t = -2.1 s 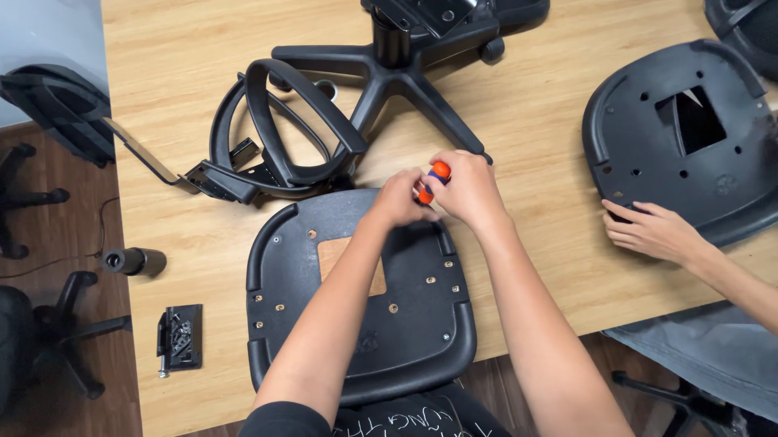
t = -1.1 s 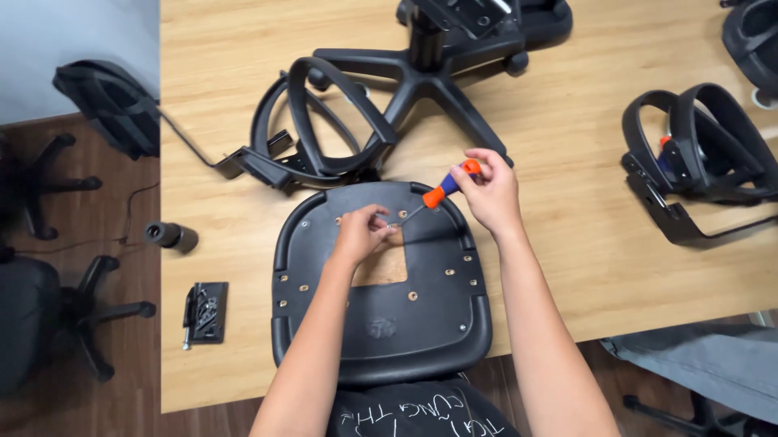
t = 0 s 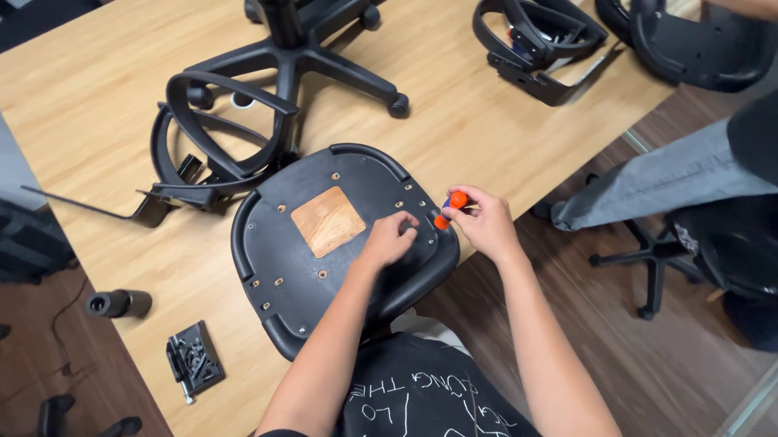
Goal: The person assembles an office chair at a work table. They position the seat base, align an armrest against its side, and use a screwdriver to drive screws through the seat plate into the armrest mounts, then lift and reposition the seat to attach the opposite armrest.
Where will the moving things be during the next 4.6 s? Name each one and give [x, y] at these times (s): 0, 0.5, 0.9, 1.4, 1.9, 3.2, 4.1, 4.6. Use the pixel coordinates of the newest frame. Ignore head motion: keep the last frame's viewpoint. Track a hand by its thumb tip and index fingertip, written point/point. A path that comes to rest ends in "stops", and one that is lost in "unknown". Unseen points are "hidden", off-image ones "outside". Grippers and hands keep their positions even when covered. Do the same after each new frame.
left hand: [409, 228]/[414, 223] [447, 236]/[441, 219] [445, 233]/[440, 218] [439, 229]/[440, 219] [439, 231]/[434, 215] [445, 225]/[437, 208] [448, 226]/[446, 207] [442, 225]/[442, 207]
right hand: [447, 210]/[450, 192] [440, 222]/[444, 203] [441, 218]/[444, 200] [433, 212]/[445, 197] [429, 212]/[441, 193] [436, 203]/[452, 198] [441, 212]/[431, 196] [437, 213]/[431, 197]

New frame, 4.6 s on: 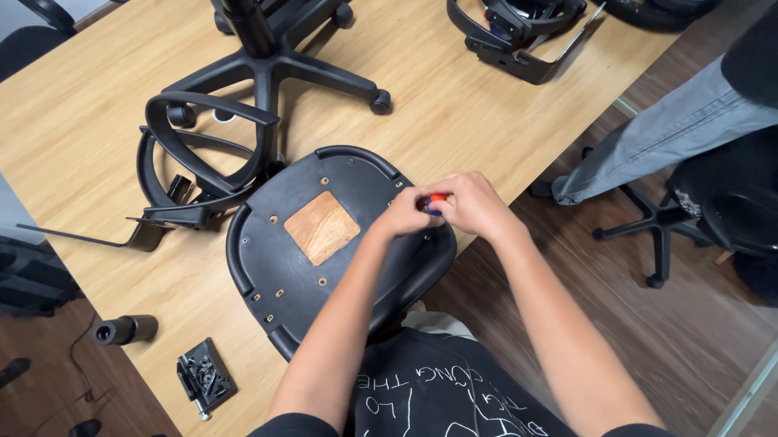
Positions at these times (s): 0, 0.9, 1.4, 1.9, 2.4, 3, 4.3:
right hand: [431, 207]/[423, 192] [423, 199]/[448, 193] [428, 199]/[443, 176] [433, 206]/[427, 185] [439, 204]/[425, 189] [445, 197]/[442, 182] [455, 198]/[437, 186]

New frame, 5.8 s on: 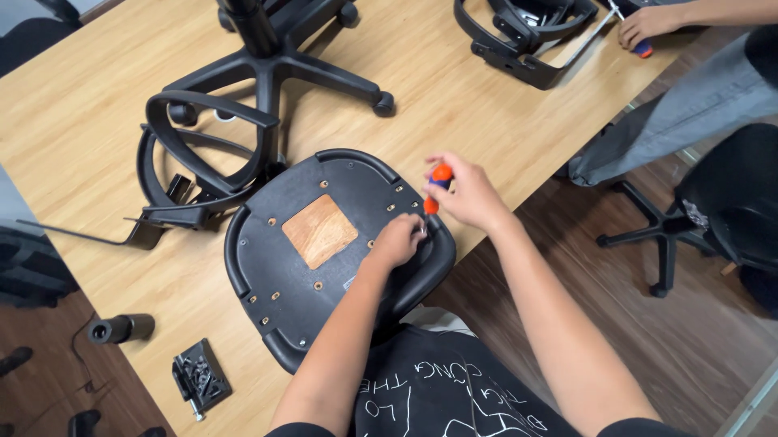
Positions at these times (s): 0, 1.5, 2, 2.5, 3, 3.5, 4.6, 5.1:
orange and blue screwdriver: [434, 197] [225, 326] [260, 326] [275, 337] [282, 347] [286, 346] [282, 351] [291, 348]
left hand: [422, 236]/[420, 228] [187, 376]/[223, 367] [294, 324]/[286, 303] [301, 341]/[304, 331] [303, 347]/[308, 336] [313, 340]/[316, 332] [298, 354]/[290, 341] [311, 350]/[298, 340]
right hand: [427, 187]/[428, 160] [204, 308]/[203, 287] [250, 326]/[241, 309] [245, 368]/[235, 352] [255, 382]/[245, 366] [262, 388]/[252, 371] [254, 383]/[258, 371] [245, 362]/[273, 361]

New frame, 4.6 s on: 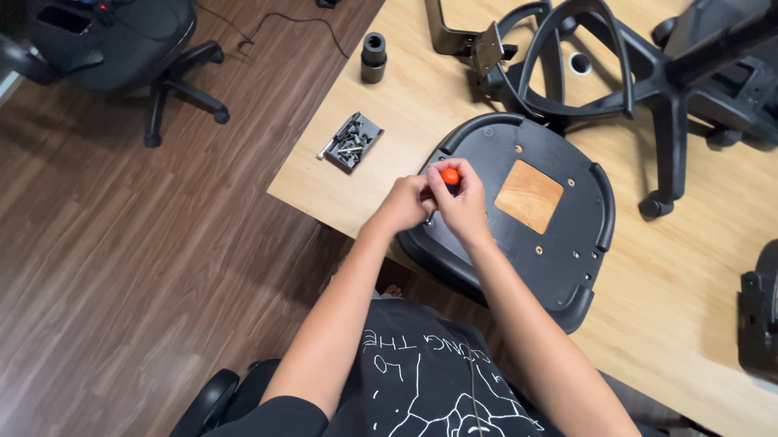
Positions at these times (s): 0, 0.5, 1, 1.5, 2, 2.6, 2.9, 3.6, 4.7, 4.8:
orange and blue screwdriver: [446, 185] [444, 192] [440, 209] [448, 180] [443, 201] [441, 193] [453, 190] [447, 189] [448, 193] [454, 190]
left hand: [433, 200]/[440, 188] [439, 211]/[440, 195] [451, 223]/[442, 209] [440, 207]/[439, 200] [433, 213]/[444, 198] [445, 208]/[443, 195] [448, 207]/[449, 195] [452, 206]/[452, 194] [450, 207]/[453, 183] [453, 204]/[449, 182]
right hand: [430, 171]/[435, 170] [433, 155]/[436, 180] [420, 180]/[443, 199] [431, 155]/[438, 169] [427, 164]/[438, 182] [436, 202]/[425, 183] [441, 190]/[462, 179] [442, 191]/[463, 175] [460, 193]/[441, 178] [445, 195]/[457, 167]

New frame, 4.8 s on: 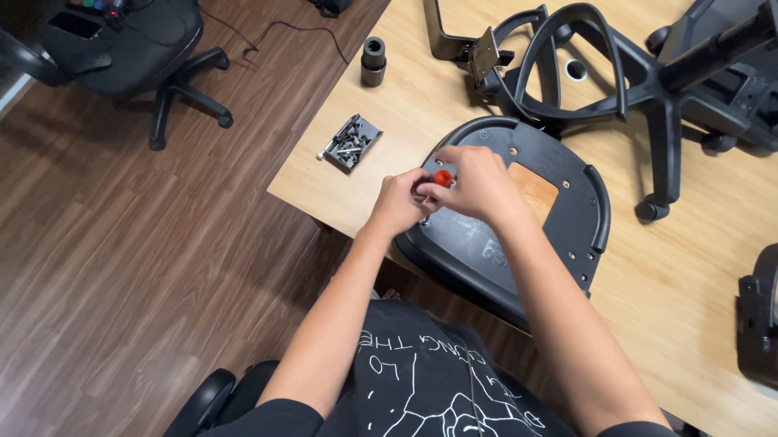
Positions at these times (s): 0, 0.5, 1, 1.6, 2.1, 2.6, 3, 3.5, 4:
orange and blue screwdriver: [438, 186] [429, 187] [426, 189] [433, 187] [428, 191] [431, 189] [436, 190] [443, 189] [470, 154]
small silver screw: [424, 223] [424, 223] [424, 223] [424, 223] hidden hidden hidden hidden [374, 166]
left hand: [437, 201]/[433, 179] [439, 199]/[431, 186] [428, 207]/[435, 188] [437, 204]/[437, 190] [437, 205]/[437, 178] [436, 209]/[435, 183] [438, 224]/[428, 197] [423, 225]/[423, 216] [387, 164]/[378, 163]
right hand: [426, 189]/[439, 162] [439, 192]/[418, 177] [440, 191]/[423, 171] [437, 195]/[424, 175] [436, 202]/[418, 183] [441, 197]/[423, 169] [429, 196]/[431, 164] [431, 193]/[445, 165] [498, 141]/[502, 144]

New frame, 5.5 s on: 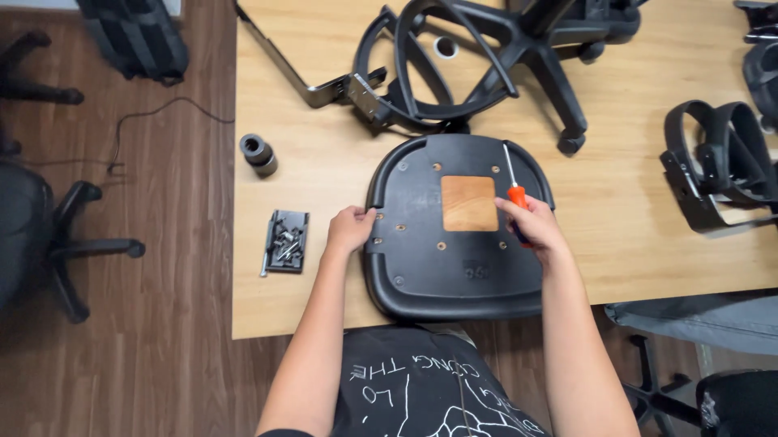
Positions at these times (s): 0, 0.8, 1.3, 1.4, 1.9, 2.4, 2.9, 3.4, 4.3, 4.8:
orange and blue screwdriver: [517, 197] [552, 193] [598, 167] [620, 155] [681, 94] [752, 102] [739, 91] [617, 64] [417, 71] [433, 85]
black plastic seat cover: [462, 227] [480, 223] [502, 207] [515, 196] [534, 145] [581, 156] [586, 157] [513, 76] outside outside
left hand: [374, 210]/[362, 212] [389, 187]/[369, 201] [393, 165]/[374, 178] [396, 152]/[376, 164] [373, 124]/[355, 110] [347, 164]/[358, 149] [330, 180]/[312, 153] [341, 160]/[341, 113] [325, 4]/outside [350, 8]/[338, 1]
right hand: [498, 201]/[506, 211] [543, 193]/[547, 202] [585, 165]/[590, 185] [605, 152]/[608, 171] [662, 86]/[654, 102] [739, 79]/[723, 94] [724, 72]/[702, 87] [612, 42]/[595, 30] [408, 81]/[408, 62] [434, 88]/[431, 83]

